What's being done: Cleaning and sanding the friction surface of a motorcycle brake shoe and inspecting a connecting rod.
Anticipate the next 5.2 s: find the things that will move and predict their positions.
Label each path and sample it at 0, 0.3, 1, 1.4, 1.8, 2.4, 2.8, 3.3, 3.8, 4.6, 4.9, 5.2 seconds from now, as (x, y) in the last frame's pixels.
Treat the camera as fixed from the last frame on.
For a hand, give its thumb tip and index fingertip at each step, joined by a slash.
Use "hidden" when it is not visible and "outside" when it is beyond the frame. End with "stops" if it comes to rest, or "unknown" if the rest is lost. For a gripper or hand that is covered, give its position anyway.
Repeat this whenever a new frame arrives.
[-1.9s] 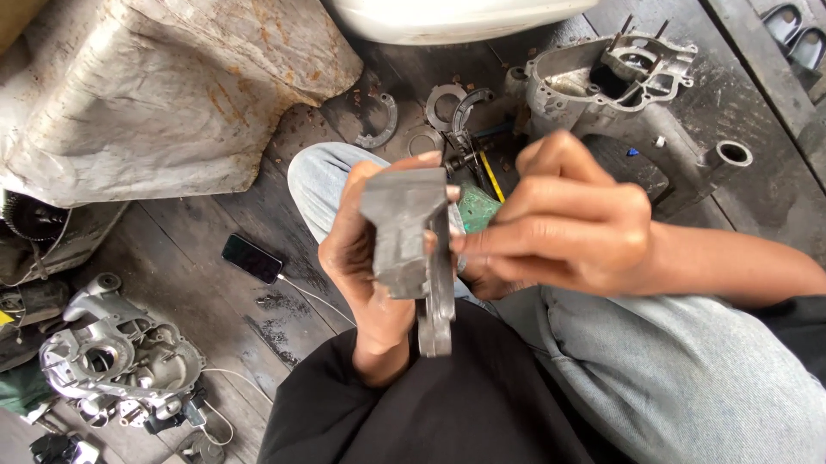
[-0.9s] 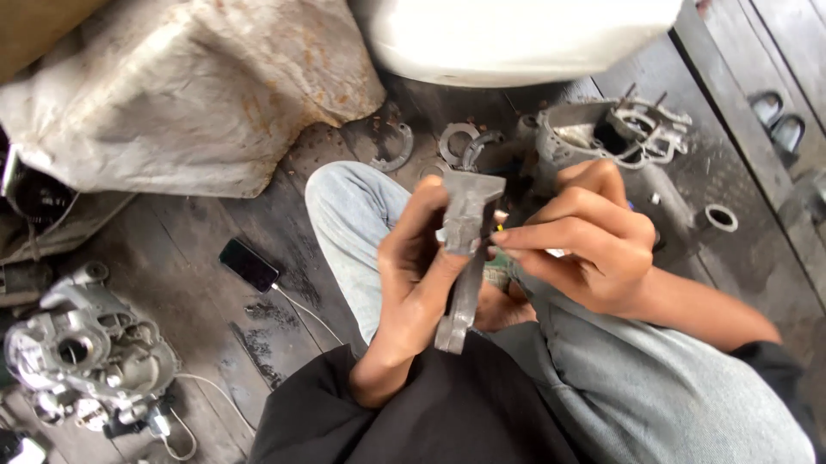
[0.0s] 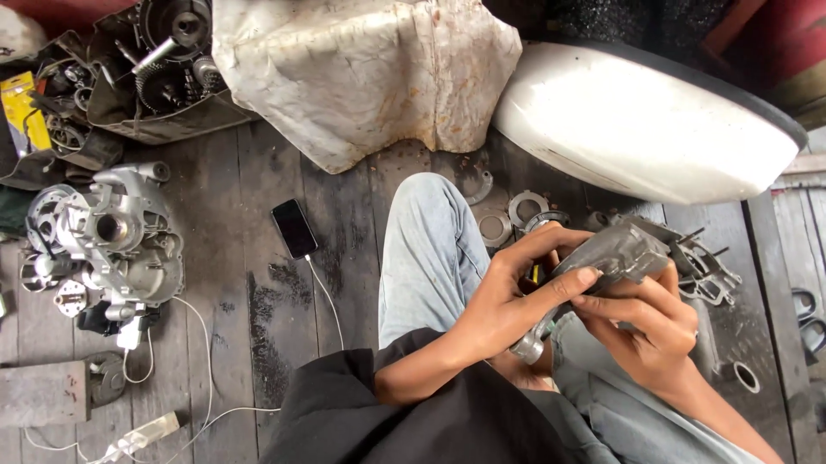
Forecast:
curved grey metal brake shoe: (591, 268) (589, 269) (584, 267) (579, 262) (586, 261) (577, 253) (581, 253) (584, 259) (581, 257) stops
left hand: (590, 272)/(601, 249) (590, 271)/(598, 257) (589, 268)/(599, 250) (587, 263)/(594, 245) (590, 265)/(599, 242) (580, 259)/(589, 240) (583, 260)/(591, 243) (586, 264)/(592, 242) (584, 262)/(592, 242) (581, 253)/(589, 236) stops
right hand: (583, 300)/(585, 302) (586, 300)/(586, 300) (581, 302)/(586, 298) (572, 312)/(570, 312) (580, 302)/(580, 301) (580, 299)/(576, 299) (575, 307)/(573, 304) (582, 299)/(583, 294) (583, 300)/(583, 301) (579, 303)/(576, 300) stops

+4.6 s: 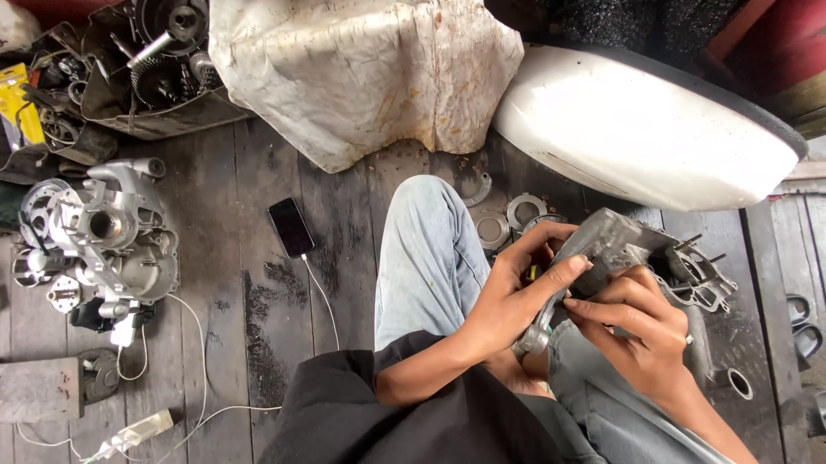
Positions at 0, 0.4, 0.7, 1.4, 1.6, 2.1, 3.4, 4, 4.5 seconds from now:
curved grey metal brake shoe: (577, 258) (577, 259) (577, 260) (579, 260) (577, 259) (572, 266) (563, 266) (543, 292) (545, 313)
left hand: (580, 261)/(588, 243) (580, 262)/(587, 243) (581, 263)/(589, 241) (582, 264)/(588, 239) (579, 266)/(586, 241) (573, 270)/(581, 243) (575, 257)/(580, 228) (555, 270)/(557, 265) (570, 289)/(539, 299)
right hand: (577, 309)/(574, 306) (573, 311)/(571, 306) (572, 309)/(572, 305) (574, 310)/(574, 304) (574, 310)/(573, 303) (562, 325)/(559, 313) (568, 310)/(561, 313) (640, 283)/(626, 272) (633, 291)/(620, 275)

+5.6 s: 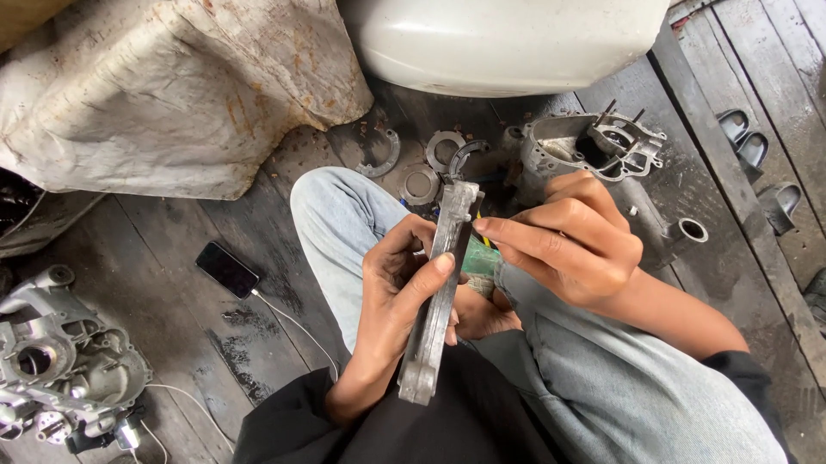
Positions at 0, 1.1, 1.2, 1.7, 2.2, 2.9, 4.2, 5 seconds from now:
curved grey metal brake shoe: (440, 286) (446, 273) (445, 270) (443, 259) (447, 249) (411, 167) (458, 269) (463, 278)
small thin scraper blade: (471, 223) (462, 260) (460, 264) (454, 300) (460, 259) (466, 216) (498, 201) (496, 221)
left hand: (452, 253)/(438, 262) (454, 242)/(448, 235) (453, 239)/(454, 225) (436, 231)/(452, 218) (430, 237)/(453, 201) (378, 179)/(385, 129) (465, 246)/(468, 188) (470, 252)/(477, 194)
right hand: (498, 227)/(485, 222) (479, 265)/(474, 255) (479, 271)/(473, 261) (477, 305)/(466, 292) (480, 305)/(470, 294) (477, 217)/(481, 164) (516, 206)/(512, 195) (507, 227)/(509, 214)

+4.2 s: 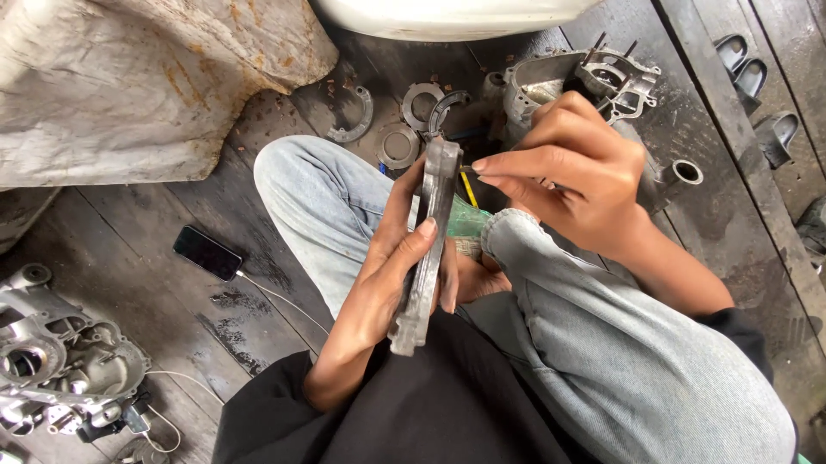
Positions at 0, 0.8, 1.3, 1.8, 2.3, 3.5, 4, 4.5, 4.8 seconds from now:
curved grey metal brake shoe: (429, 247) (432, 259) (437, 259) (441, 258) (440, 262) (440, 263) (441, 259) (446, 257) (451, 255)
small thin scraper blade: (467, 168) (466, 191) (457, 234) (460, 226) (453, 249) hidden hidden hidden hidden
left hand: (432, 223)/(435, 153) (435, 232)/(444, 161) (438, 218)/(452, 145) (426, 202)/(462, 191) (434, 203)/(469, 193) (420, 207)/(455, 183) (427, 205)/(459, 200) (419, 212)/(458, 202) (425, 209)/(461, 203)
right hand: (487, 172)/(482, 160) (478, 197)/(480, 182) (483, 245)/(469, 225) (486, 237)/(475, 215) (476, 260)/(465, 238) (474, 271)/(464, 249) (477, 282)/(465, 254) (479, 277)/(466, 247) (485, 277)/(471, 250)

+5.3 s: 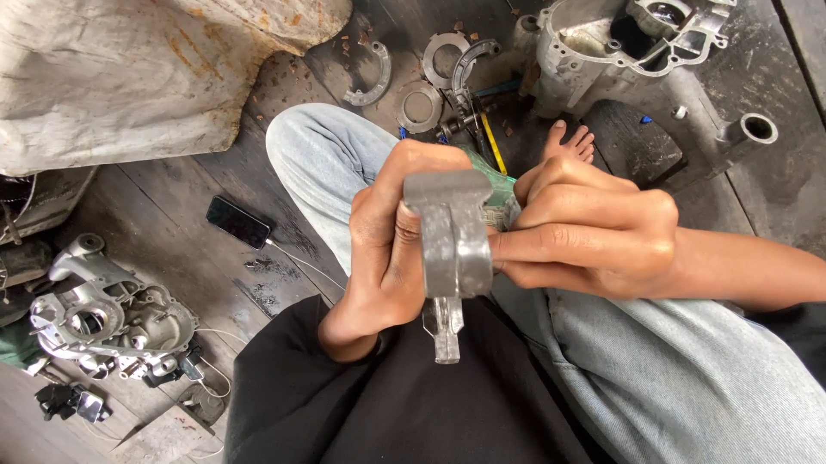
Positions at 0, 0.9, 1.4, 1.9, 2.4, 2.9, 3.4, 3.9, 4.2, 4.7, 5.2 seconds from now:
curved grey metal brake shoe: (452, 251) (467, 251) (469, 259) (466, 262) (462, 258) (462, 258) (452, 261) (415, 277) (394, 285) stops
small thin scraper blade: hidden hidden hidden hidden hidden hidden hidden hidden (461, 282) (460, 249) (460, 270)
left hand: (410, 213)/(469, 187) (425, 202)/(489, 183) (424, 217)/(488, 189) (418, 220)/(478, 194) (421, 217)/(478, 188) (424, 215)/(482, 193) (430, 208)/(467, 193) (421, 250)/(448, 192) (387, 300)/(443, 200) (428, 291)/(442, 207) (434, 283)/(448, 197)
right hand: (496, 264)/(487, 241) (502, 285)/(509, 259) (504, 295)/(510, 265) (502, 299)/(495, 270) (497, 283)/(494, 262) (499, 280)/(498, 255) (497, 293)/(489, 273) (494, 309)/(473, 275) (493, 305)/(470, 275) (486, 263)/(475, 241) (491, 282)/(474, 260)

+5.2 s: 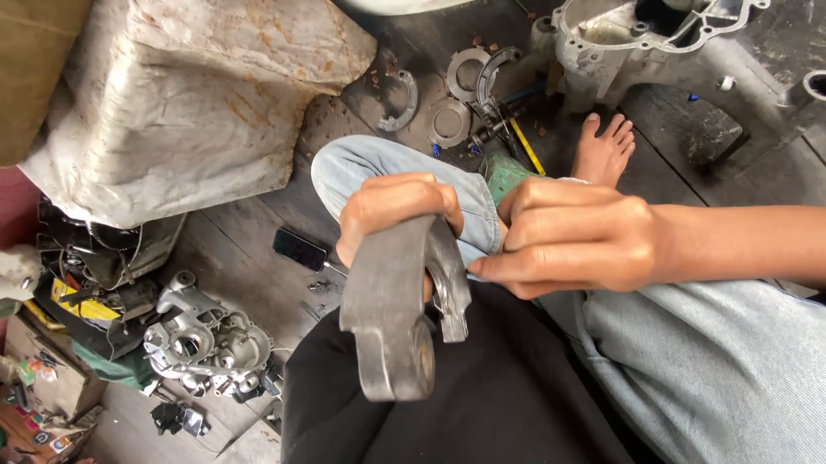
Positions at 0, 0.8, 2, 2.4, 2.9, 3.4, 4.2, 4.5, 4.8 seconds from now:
curved grey metal brake shoe: (391, 290) (403, 313) (419, 318) (421, 327) (370, 342) (373, 340) (372, 336) (374, 329) (376, 327)
small thin scraper blade: (466, 271) (463, 275) (473, 252) (470, 249) (464, 244) (470, 236) (473, 221) (478, 218) (478, 212)
left hand: (423, 281)/(441, 206) (379, 281)/(441, 213) (442, 190)/(415, 242) (434, 184)/(404, 247) (388, 194)/(362, 272) (379, 202)/(361, 266) (382, 243)/(333, 319) (391, 230)/(339, 294) (392, 235)/(340, 293)
right hand: (494, 279)/(480, 260) (496, 295)/(472, 267) (481, 262)/(489, 247) (476, 256)/(497, 245) (490, 261)/(479, 233) (493, 254)/(489, 230) (489, 226)/(492, 215) (487, 228)/(500, 217) (494, 225)/(497, 205)

